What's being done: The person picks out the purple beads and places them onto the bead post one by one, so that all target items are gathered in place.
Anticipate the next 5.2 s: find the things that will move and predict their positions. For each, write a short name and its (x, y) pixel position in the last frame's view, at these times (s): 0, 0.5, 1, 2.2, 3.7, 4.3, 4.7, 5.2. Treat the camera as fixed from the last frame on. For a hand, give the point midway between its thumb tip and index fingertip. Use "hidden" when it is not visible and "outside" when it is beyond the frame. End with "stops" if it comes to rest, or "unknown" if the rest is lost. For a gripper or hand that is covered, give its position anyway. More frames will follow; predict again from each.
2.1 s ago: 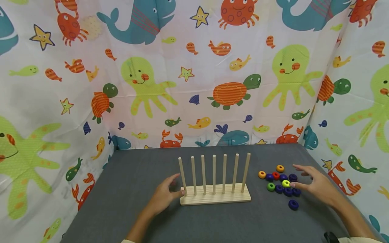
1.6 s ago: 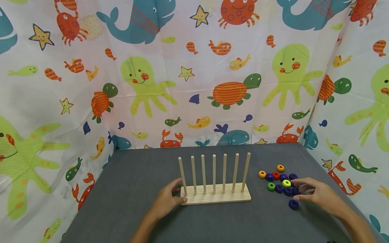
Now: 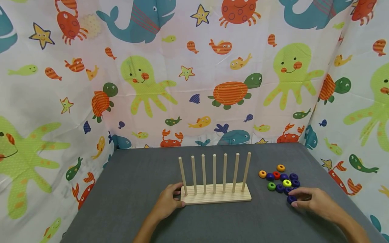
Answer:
purple bead: (292, 200) (284, 188) (272, 180) (240, 168) (205, 159) (192, 157) (186, 157) (182, 157)
right hand: (290, 197) (280, 186) (270, 178) (242, 168) (208, 159) (195, 157) (189, 157) (185, 157)

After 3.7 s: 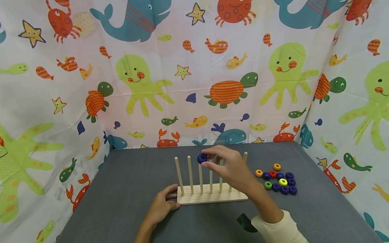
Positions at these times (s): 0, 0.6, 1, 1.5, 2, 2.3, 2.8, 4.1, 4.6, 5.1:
purple bead: (202, 159) (188, 157) (182, 157) (179, 157) (176, 157) (180, 181) (182, 193) stops
right hand: (204, 159) (191, 158) (185, 158) (181, 157) (179, 157) (180, 158) (191, 153) (247, 152) (262, 158) (276, 162)

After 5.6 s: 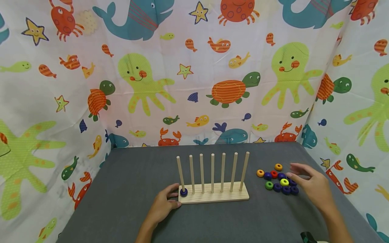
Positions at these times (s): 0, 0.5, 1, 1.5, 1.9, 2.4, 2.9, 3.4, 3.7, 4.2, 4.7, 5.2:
purple bead: (294, 190) (294, 190) (294, 190) (295, 190) (294, 190) (296, 188) (295, 179) (285, 170) (278, 165) (268, 161) (261, 156) (249, 153)
right hand: (288, 168) (292, 177) (294, 185) (294, 187) (293, 188) (294, 186) (291, 176) (283, 168) (277, 163) (269, 161) (262, 156) (251, 152)

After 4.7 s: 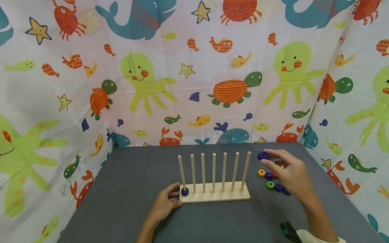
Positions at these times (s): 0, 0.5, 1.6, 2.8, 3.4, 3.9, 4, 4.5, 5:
purple bead: (263, 156) (251, 152) (213, 156) (186, 156) (181, 157) (179, 156) (179, 156) (184, 188) (184, 188)
right hand: (263, 156) (252, 152) (215, 157) (189, 157) (183, 157) (181, 156) (181, 156) (185, 156) (200, 152)

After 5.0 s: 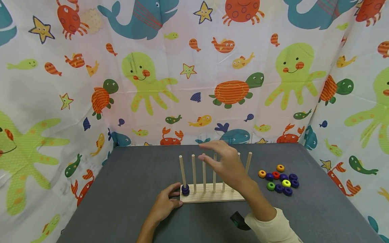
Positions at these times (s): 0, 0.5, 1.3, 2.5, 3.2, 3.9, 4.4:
right hand: (202, 152) (226, 150) (263, 151) (291, 165) (293, 175) (294, 180) (294, 181)

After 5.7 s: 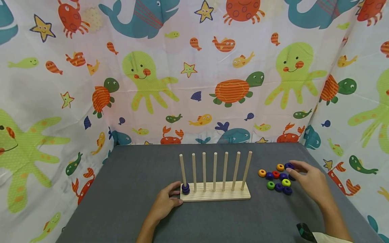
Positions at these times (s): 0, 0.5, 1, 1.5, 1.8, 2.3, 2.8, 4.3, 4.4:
purple bead: (289, 167) (280, 158) (269, 151) (256, 147) (248, 146) (234, 148) (218, 150) (185, 154) (183, 154)
right hand: (287, 165) (279, 157) (268, 151) (257, 147) (250, 147) (236, 149) (221, 151) (187, 153) (186, 154)

